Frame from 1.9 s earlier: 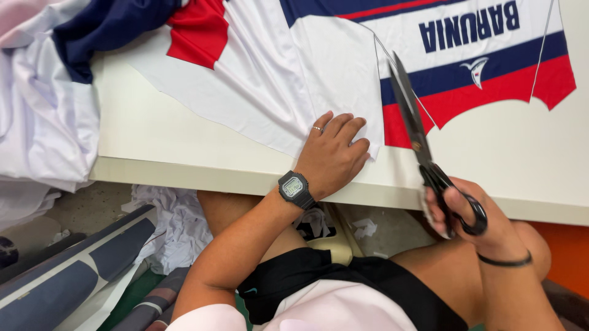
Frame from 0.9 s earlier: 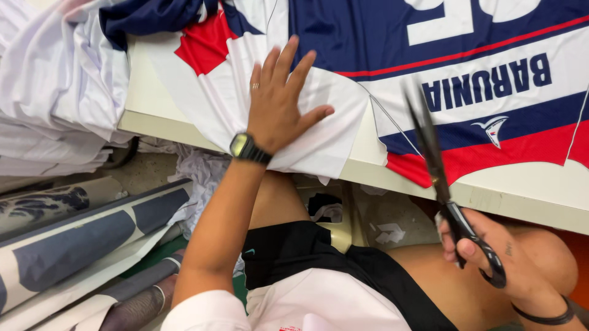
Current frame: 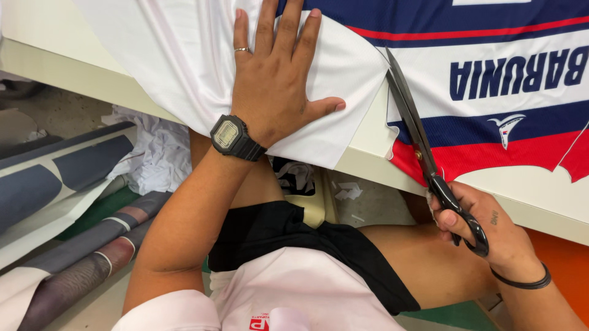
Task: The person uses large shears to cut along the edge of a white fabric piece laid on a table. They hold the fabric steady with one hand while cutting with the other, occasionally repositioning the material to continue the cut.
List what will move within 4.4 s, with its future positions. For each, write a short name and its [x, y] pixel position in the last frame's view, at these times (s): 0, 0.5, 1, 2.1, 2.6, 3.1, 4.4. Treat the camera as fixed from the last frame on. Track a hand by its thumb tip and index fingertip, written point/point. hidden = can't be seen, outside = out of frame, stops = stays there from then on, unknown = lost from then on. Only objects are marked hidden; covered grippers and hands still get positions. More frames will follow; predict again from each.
large black-handled shears: [425, 158] [432, 151] [438, 141] [435, 118] [439, 117] [443, 111] [442, 88]
left hand: [342, 105]/[313, 14] [339, 105]/[310, 8] [334, 105]/[307, 5] [333, 108]/[301, 7] [329, 110]/[301, 13] [330, 110]/[300, 14] [325, 115]/[286, 18]
right hand: [442, 215]/[438, 209] [444, 206]/[449, 202] [454, 196]/[466, 189] [461, 170]/[467, 163] [461, 169]/[470, 160] [466, 167]/[483, 157] [478, 139]/[494, 128]

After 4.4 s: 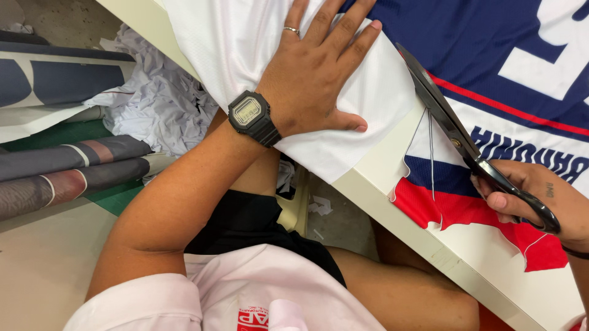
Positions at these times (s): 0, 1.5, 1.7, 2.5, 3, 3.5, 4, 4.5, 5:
large black-handled shears: [463, 143] [462, 138] [460, 135] [474, 146] outside [573, 221] [466, 234] [430, 243] [419, 218]
white fabric with navy and red jersey print: [412, 28] [412, 28] [412, 28] [412, 28] [418, 9] [462, 88] [414, 79] stops
left hand: [366, 128]/[371, 23] [365, 129]/[371, 26] [361, 130]/[373, 19] [357, 134]/[373, 14] outside outside [300, 118]/[259, 32] [342, 147]/[343, 59] [337, 144]/[331, 46]
right hand: [482, 199]/[494, 194] [477, 193]/[490, 188] [477, 189]/[490, 185] [511, 201]/[511, 190] [553, 130]/outside [518, 244]/[561, 256] [440, 295]/[449, 262] [430, 306]/[429, 284] [430, 287]/[428, 267]

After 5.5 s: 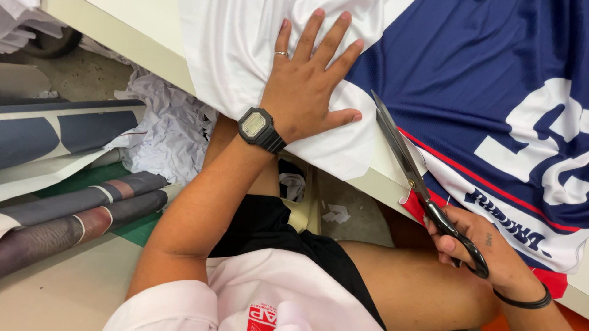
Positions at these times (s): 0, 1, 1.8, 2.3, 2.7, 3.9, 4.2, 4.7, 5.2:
large black-handled shears: [417, 183] [421, 181] [440, 172] [442, 160] [444, 157] [437, 149] [437, 147] [452, 141] [538, 149]
left hand: [362, 117]/[366, 39] [360, 110]/[361, 31] [360, 111]/[363, 31] [361, 112]/[364, 27] [359, 114]/[363, 28] [359, 114]/[362, 27] [359, 114]/[362, 27] [359, 112]/[362, 28] [347, 66]/[354, 30]
right hand: [439, 241]/[432, 231] [435, 236]/[438, 234] [453, 224]/[476, 223] [471, 214]/[481, 205] [472, 211]/[485, 203] [461, 200]/[472, 193] [458, 198]/[476, 192] [477, 192]/[497, 183] [502, 219]/[516, 203]

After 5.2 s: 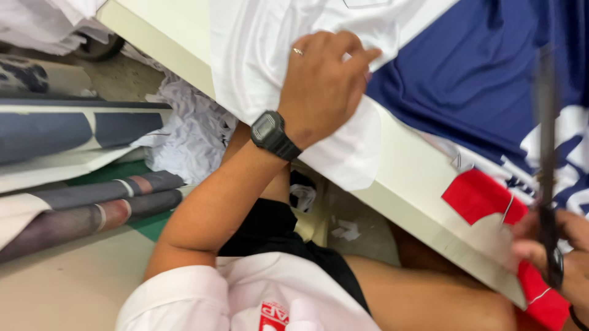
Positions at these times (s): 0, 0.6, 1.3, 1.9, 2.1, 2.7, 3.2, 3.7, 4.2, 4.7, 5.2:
large black-handled shears: [546, 175] [465, 182] [472, 147] [469, 139] [472, 138] [469, 135] [465, 131] [464, 129] [466, 122] [465, 119] [546, 184]
white fabric with navy and red jersey print: [423, 83] [423, 83] [423, 83] [423, 83] [423, 83] [423, 83] [423, 83] [423, 83] [423, 83] [423, 83] [437, 60]
left hand: [367, 80]/[376, 50] [357, 116]/[373, 64] [358, 118]/[371, 65] [356, 115]/[368, 63] [358, 115]/[369, 63] [356, 117]/[367, 64] [356, 115]/[366, 61] [356, 114]/[366, 62] [356, 113]/[365, 58] [354, 113]/[364, 57] [377, 154]/[364, 115]
right hand: [509, 241]/[523, 228] [510, 259]/[504, 226] [524, 207]/[515, 183] [515, 199]/[512, 174] [519, 198]/[516, 174] [523, 192]/[514, 172] [510, 192]/[511, 171] [507, 188]/[509, 171] [510, 181]/[517, 163] [504, 170]/[514, 154] [500, 225]/[550, 226]

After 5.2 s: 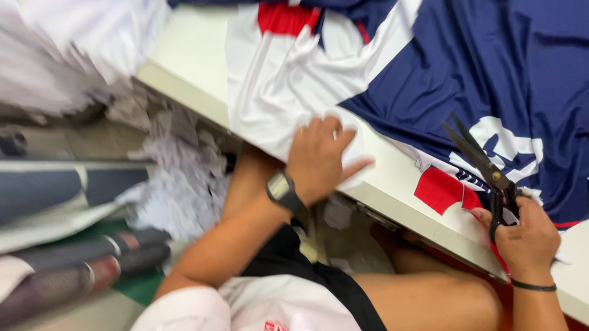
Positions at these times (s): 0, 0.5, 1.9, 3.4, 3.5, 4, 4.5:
large black-handled shears: [496, 177] [567, 183] [544, 72] [413, 222] [414, 221] [392, 242] [408, 222]
white fabric with navy and red jersey print: [396, 92] [462, 106] [453, 18] [463, 86] [463, 86] [433, 106] [435, 102]
left hand: [364, 163]/[350, 134] [309, 98]/[302, 95] [379, 39]/[393, 9] [385, 157]/[379, 120] [392, 129]/[386, 95] outside [391, 183]/[399, 151]
right hand: [471, 215]/[509, 210] [532, 222]/[560, 227] [490, 112]/[524, 101] [413, 259]/[400, 265] [413, 260]/[400, 264] [382, 288]/[383, 284] [407, 262]/[397, 264]

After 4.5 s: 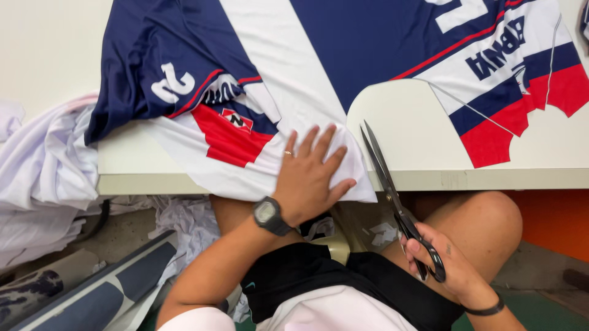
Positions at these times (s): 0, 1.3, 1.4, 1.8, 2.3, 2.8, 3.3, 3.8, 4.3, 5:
large black-handled shears: [393, 198] [371, 176] [371, 177] [372, 175] [366, 155] [365, 154] [367, 149] [362, 131] [360, 131] [350, 108]
left hand: [349, 182]/[341, 147] [346, 185]/[338, 158] [346, 186]/[338, 159] [346, 186]/[336, 157] [344, 185]/[333, 151] [344, 185]/[332, 150] [332, 145]/[300, 110] [326, 145]/[293, 107] stops
right hand: [407, 241]/[401, 243] [382, 211]/[381, 221] [382, 211]/[382, 222] [382, 208]/[389, 224] [383, 181]/[380, 197] [375, 179]/[382, 198] [385, 172]/[383, 191] [382, 152]/[382, 173] [376, 151]/[382, 171] [366, 123]/[371, 146]

